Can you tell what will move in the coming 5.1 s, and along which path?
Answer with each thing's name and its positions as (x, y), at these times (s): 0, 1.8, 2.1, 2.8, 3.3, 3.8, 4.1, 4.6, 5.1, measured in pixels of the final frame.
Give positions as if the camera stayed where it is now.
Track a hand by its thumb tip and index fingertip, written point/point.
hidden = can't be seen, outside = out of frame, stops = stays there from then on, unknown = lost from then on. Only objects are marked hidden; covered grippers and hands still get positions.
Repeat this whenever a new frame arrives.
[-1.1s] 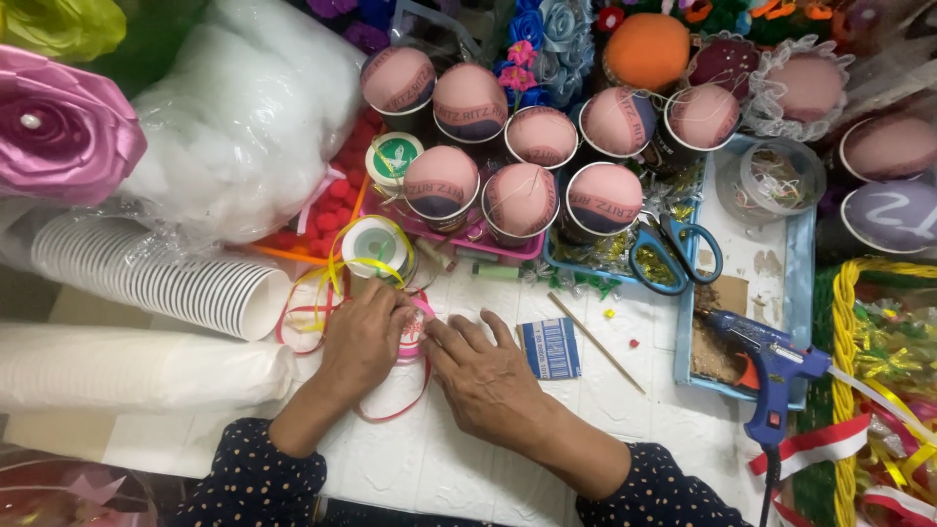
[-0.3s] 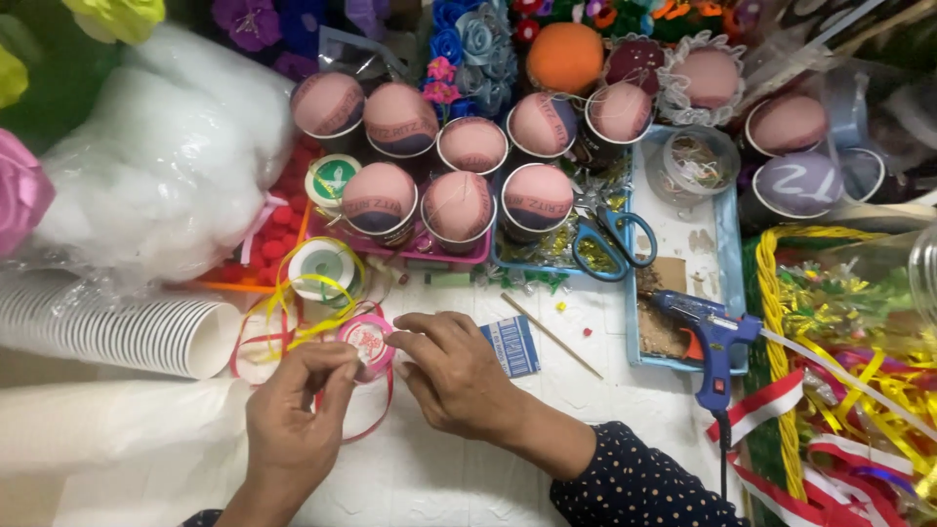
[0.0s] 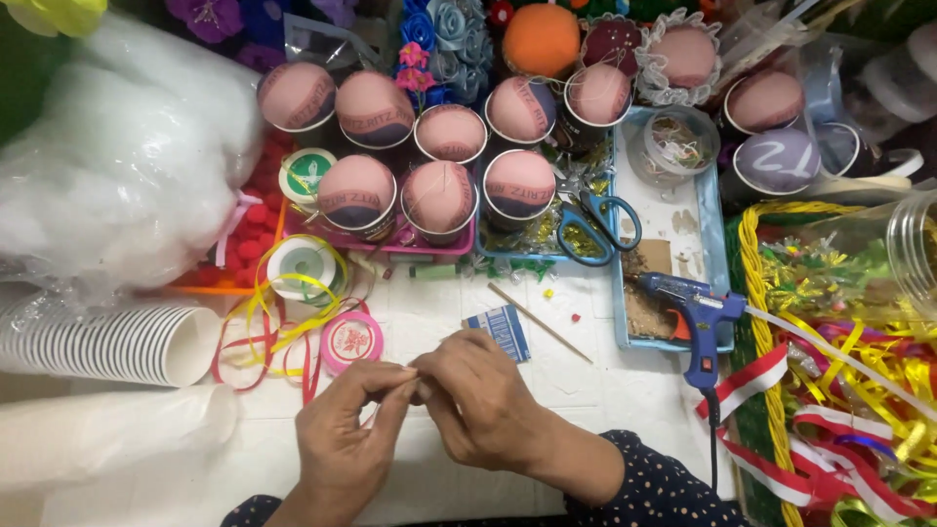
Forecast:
blue needle packet: (499, 332) (497, 335) (494, 335) (474, 348) stops
left hand: (408, 387)/(410, 378) (484, 331)/(480, 308) (495, 361)/(483, 308) (450, 334)/(442, 286) (301, 332)/(310, 313) (328, 340)/(329, 322) (283, 385)/(291, 368) (387, 352)/(378, 324) (423, 332)/(413, 338)
right hand: (424, 380)/(416, 380) (879, 422)/(874, 432) unknown

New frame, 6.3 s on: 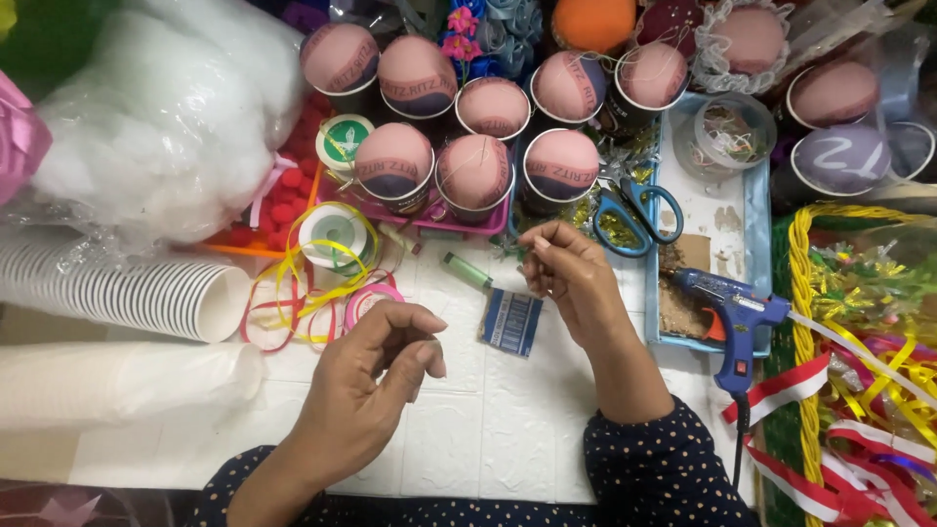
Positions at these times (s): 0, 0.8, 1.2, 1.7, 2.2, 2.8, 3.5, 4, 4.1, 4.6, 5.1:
light green thread spool: (467, 271) (487, 269) (690, 250) (651, 318) (620, 389) (631, 295) (547, 351) (526, 410) (520, 301) (462, 305) (452, 287)
left hand: (427, 350)/(437, 333) (311, 444)/(334, 434) (111, 393)/(118, 336) (582, 384)/(557, 238) (594, 312)/(607, 322) (587, 389)/(593, 387) (550, 384)/(553, 377) (464, 330)/(480, 342) (479, 365)/(480, 381) (449, 321)/(457, 293) (444, 300)/(446, 280)
right hand: (533, 246)/(523, 245) (493, 276)/(502, 273) (696, 256)/(690, 248) (685, 324)/(670, 296) (653, 365)/(638, 365) (662, 327)/(667, 322) (572, 341)/(568, 347) (545, 370)/(535, 372) (539, 306)/(533, 310) (488, 308)/(491, 298) (707, 34)/(714, 33)

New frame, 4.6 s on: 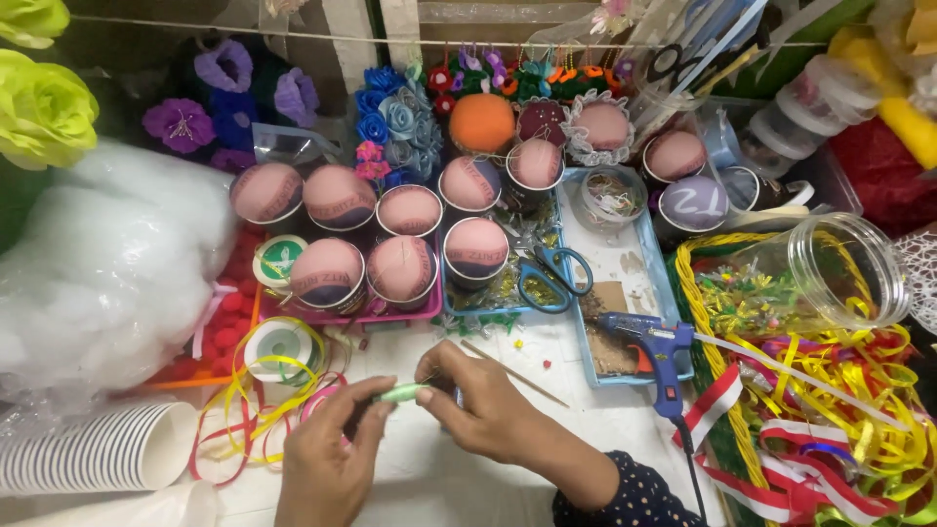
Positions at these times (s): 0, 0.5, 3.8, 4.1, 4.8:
left hand: (392, 412)/(397, 383) (391, 391)/(390, 370) outside (447, 384)/(448, 372) (443, 366)/(448, 367)
right hand: (423, 392)/(425, 382) (554, 137)/(561, 134) unknown

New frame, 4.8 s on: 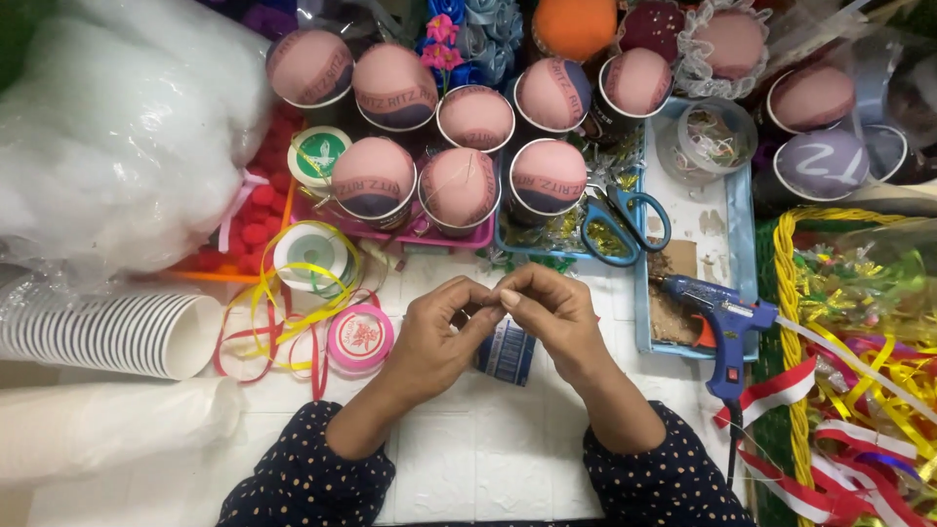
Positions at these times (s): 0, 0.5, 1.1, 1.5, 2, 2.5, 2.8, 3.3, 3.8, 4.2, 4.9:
left hand: (495, 306)/(500, 307) (486, 301)/(484, 306) (489, 304)/(482, 300) (510, 353)/(498, 305) (500, 355)/(485, 317) (450, 279)/(442, 266) (352, 279)/(353, 276) (291, 353)/(292, 339) (323, 399)/(321, 375) (326, 366)/(323, 336) (319, 385)/(315, 377)
right hand: (501, 292)/(492, 293) (521, 277)/(513, 260) (521, 285)/(518, 298) (644, 249)/(630, 263) (608, 254)/(593, 262) (667, 283)/(646, 286) (714, 410)/(704, 419) (509, 366)/(500, 386) (471, 335)/(468, 353) (464, 347)/(459, 362) (465, 346)/(462, 361)

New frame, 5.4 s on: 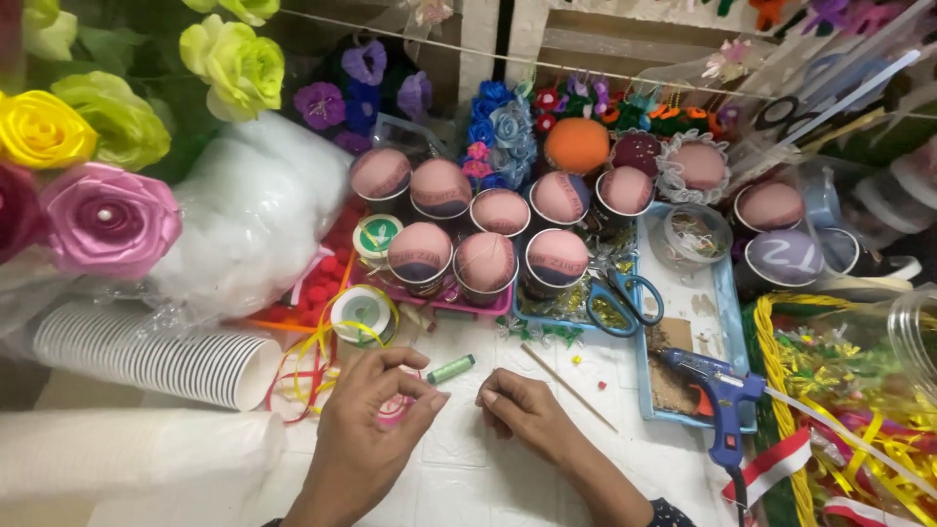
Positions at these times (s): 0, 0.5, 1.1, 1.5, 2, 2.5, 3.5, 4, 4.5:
pink ribbon spool: (392, 404) (438, 435) (468, 411) (468, 397) stops
thin pink ribbon: hidden (526, 345) (557, 253) (559, 280) (568, 275) (566, 272) (558, 256) (558, 262) (569, 256)
left hand: (439, 397)/(431, 406) (524, 347)/(534, 353) (540, 281)/(565, 267) (551, 272)/(557, 253) (549, 263)/(559, 266) (546, 266)/(559, 269) (556, 269)/(569, 253) (553, 276)/(566, 268) (568, 280)/(579, 271)
right hand: (486, 393)/(483, 410) (509, 368)/(497, 372) (621, 282)/(602, 287) (627, 252)/(604, 262) (622, 265)/(597, 272) (620, 264)/(598, 271) (615, 262)/(590, 266) (579, 261)/(565, 269) (584, 257)/(574, 266)

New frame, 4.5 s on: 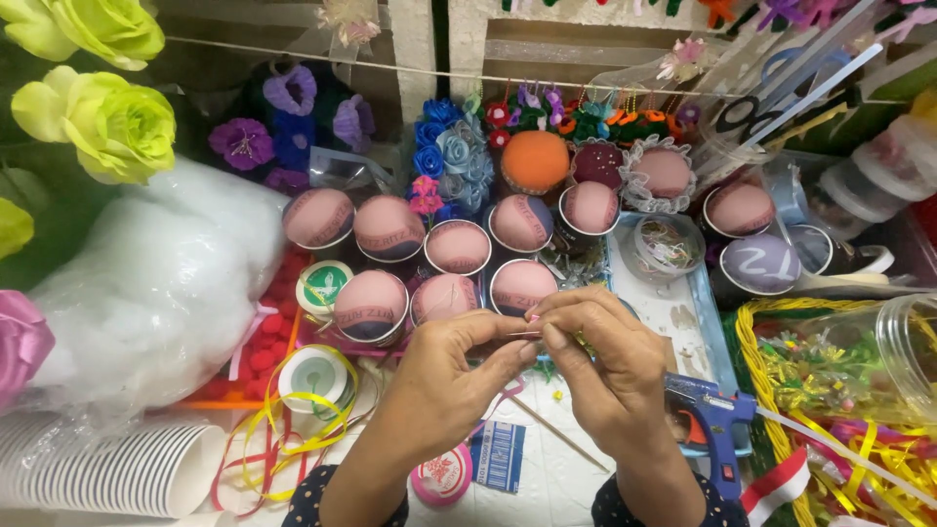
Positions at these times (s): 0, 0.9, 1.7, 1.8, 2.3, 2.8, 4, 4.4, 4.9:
thin pink ribbon: (533, 319) (527, 340) (518, 321) (518, 324) stops
sewing needle: (524, 335) (525, 354) (542, 333) (546, 329) (545, 327) (543, 326) (538, 329) stops
left hand: (535, 345)/(547, 329) (526, 347)/(535, 342) (510, 330)/(523, 321) (511, 332)/(524, 325) (512, 332)/(528, 330) stops
right hand: (549, 325)/(539, 334) (549, 345)/(530, 351) (571, 332)/(550, 335) (574, 331)/(553, 332) (572, 326)/(555, 333) (570, 325)/(555, 335) (556, 323)/(552, 351) (559, 324)/(548, 345) (557, 326)/(545, 348)

